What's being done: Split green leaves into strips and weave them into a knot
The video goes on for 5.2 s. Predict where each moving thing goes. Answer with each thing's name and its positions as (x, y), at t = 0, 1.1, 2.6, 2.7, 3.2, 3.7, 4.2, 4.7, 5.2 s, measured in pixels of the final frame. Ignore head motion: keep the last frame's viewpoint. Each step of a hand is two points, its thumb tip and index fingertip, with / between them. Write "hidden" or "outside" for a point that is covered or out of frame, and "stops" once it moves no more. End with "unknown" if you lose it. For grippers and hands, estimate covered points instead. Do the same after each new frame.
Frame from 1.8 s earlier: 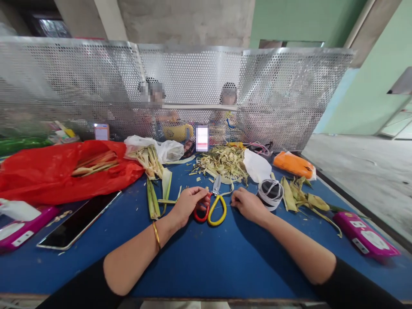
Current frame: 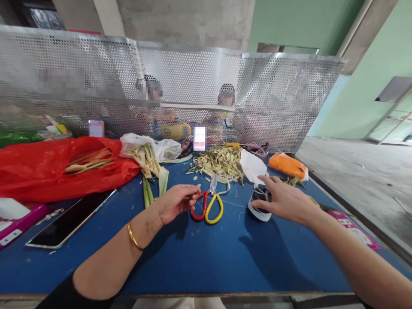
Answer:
scissors with red and yellow handles: (210, 200) (226, 210) (237, 219) (238, 229) stops
black spool of silver wire: (261, 204) (266, 186) stops
thin piece of silver wire: (225, 201) (201, 187) (197, 194) (186, 192) (188, 190) (189, 197) (189, 189) (195, 195) (213, 190)
curved pale leaf scrap: (227, 188) (227, 188) (227, 188) (227, 188) (230, 199) (226, 141) hidden hidden hidden
left hand: (202, 188)/(199, 194) (189, 179)/(188, 185) (189, 180)/(188, 188) (181, 174)/(181, 181) (184, 177)/(183, 184) (190, 180)/(188, 188) (188, 177)/(188, 186) (196, 184)/(195, 195) (168, 165)/(168, 172)
right hand: (254, 202)/(258, 181) (243, 224)/(241, 225) (231, 222)/(231, 218) (240, 233)/(235, 218) (248, 195)/(243, 198) (238, 142)/(237, 142) (212, 177)/(208, 180) (189, 198)/(195, 204) (233, 185)/(235, 191)

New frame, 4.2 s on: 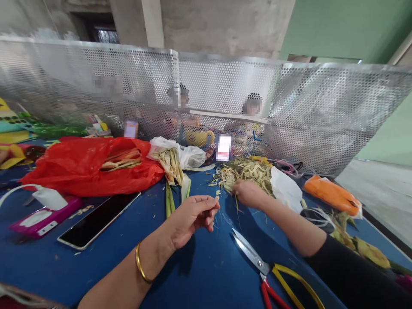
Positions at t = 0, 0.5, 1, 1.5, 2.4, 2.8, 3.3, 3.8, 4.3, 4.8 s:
woven leaf knot: (215, 240) (215, 240) (215, 240) (197, 223) (279, 215) (258, 215) (247, 217) stops
thin piece of silver wire: (220, 215) (226, 222) (239, 213) (240, 218) (241, 230) hidden hidden hidden hidden hidden
left hand: (220, 200)/(218, 209) (230, 210)/(225, 222) (199, 182)/(197, 189) (203, 185)/(201, 190) (246, 198)/(245, 205) (244, 205)/(242, 209) (247, 211)/(246, 219) (246, 218)/(247, 225) stops
right hand: (238, 197)/(233, 199) (219, 226)/(223, 233) (264, 212)/(266, 219) (203, 213)/(204, 217) (253, 210)/(256, 205) (243, 215)/(243, 211) (252, 207)/(245, 201) (246, 215)/(244, 217) (245, 221)/(245, 223) (243, 217)/(245, 223)

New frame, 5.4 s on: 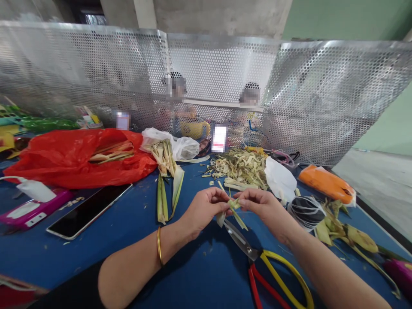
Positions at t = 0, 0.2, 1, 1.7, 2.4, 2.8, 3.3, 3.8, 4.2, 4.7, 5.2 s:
woven leaf knot: (232, 206) (231, 203) (230, 204) (228, 205) (230, 204) (226, 199) (231, 208) (236, 204) (239, 199) (234, 202) (234, 203)
left hand: (234, 205)/(228, 200) (233, 198)/(229, 198) (232, 202)/(234, 203) (235, 202)/(236, 204) (236, 204)/(235, 205) (231, 197)/(231, 201) (232, 216)/(236, 222) (236, 203)/(237, 210) (238, 209)/(240, 200) (236, 207)/(236, 204) (237, 207)/(235, 203)
right hand: (238, 201)/(242, 206) (237, 200)/(240, 204) (238, 198)/(238, 204) (233, 201)/(236, 205) (235, 199)/(237, 203) (238, 213)/(228, 212) (236, 207)/(237, 215) (238, 200)/(243, 189) (243, 195)/(248, 189) (238, 200)/(241, 196) (238, 200)/(241, 196)

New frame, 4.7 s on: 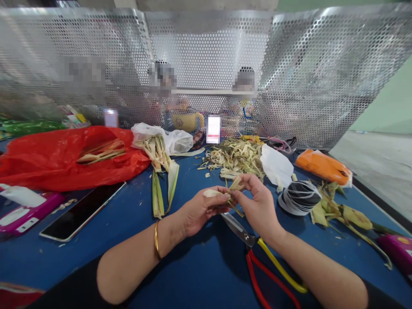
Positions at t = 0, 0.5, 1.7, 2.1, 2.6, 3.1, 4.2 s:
woven leaf knot: (229, 192) (229, 193) (224, 198) stops
left hand: (231, 197)/(231, 194) (232, 197)/(230, 193) (233, 200)/(231, 200) (232, 199)/(232, 205) (229, 198)/(231, 202) (229, 201)/(230, 205) (229, 201)/(229, 209)
right hand: (233, 190)/(236, 185) (233, 190)/(236, 186) (235, 197)/(232, 205) (234, 198)/(231, 202) (234, 194)/(221, 185) (230, 201)/(229, 201) (234, 199)/(235, 207)

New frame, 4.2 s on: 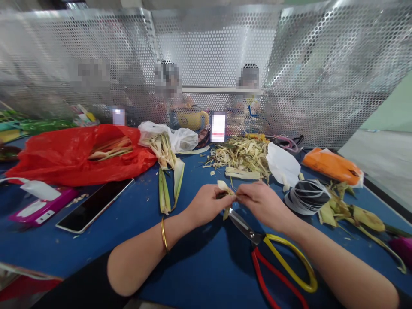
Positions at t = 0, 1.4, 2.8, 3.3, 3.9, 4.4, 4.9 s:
woven leaf knot: (229, 194) (226, 194) (223, 187) (226, 190) (222, 183) (230, 192) (227, 192)
thin piece of silver wire: hidden hidden (235, 195) (238, 192) (237, 181) hidden hidden
left hand: (235, 198)/(235, 207) (235, 193)/(234, 201) (227, 186)/(231, 188) (227, 190)/(230, 195) (223, 180)/(226, 183) (232, 192)/(234, 199) (232, 192)/(230, 200)
right hand: (239, 196)/(241, 205) (239, 191)/(235, 195) (242, 186)/(246, 190) (244, 183)/(245, 186) (251, 184)/(249, 189) (242, 191)/(243, 199) (242, 195)/(240, 199)

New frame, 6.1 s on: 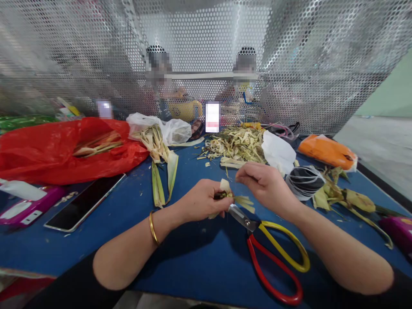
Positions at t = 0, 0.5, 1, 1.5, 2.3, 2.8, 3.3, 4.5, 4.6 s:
woven leaf knot: (229, 196) (217, 175) (232, 190) (218, 176) (227, 190) (233, 186) (217, 171) (229, 188) (233, 195)
thin piece of silver wire: (234, 185) (219, 191) (218, 191) (217, 192) hidden hidden (219, 186) (236, 180) (238, 184)
left hand: (233, 201)/(231, 210) (219, 176)/(218, 183) (236, 195)/(236, 198) (219, 177)/(219, 180) (227, 197)/(228, 199) (235, 189)/(235, 186) (219, 175)/(216, 172) (233, 194)/(228, 193) (237, 198)/(234, 197)
right hand: (239, 177)/(238, 185) (226, 192)/(224, 200) (234, 182)/(236, 187) (222, 195)/(222, 203) (232, 186)/(233, 195) (237, 174)/(240, 177) (227, 184)/(228, 190) (241, 175)/(244, 183) (239, 174)/(245, 183)

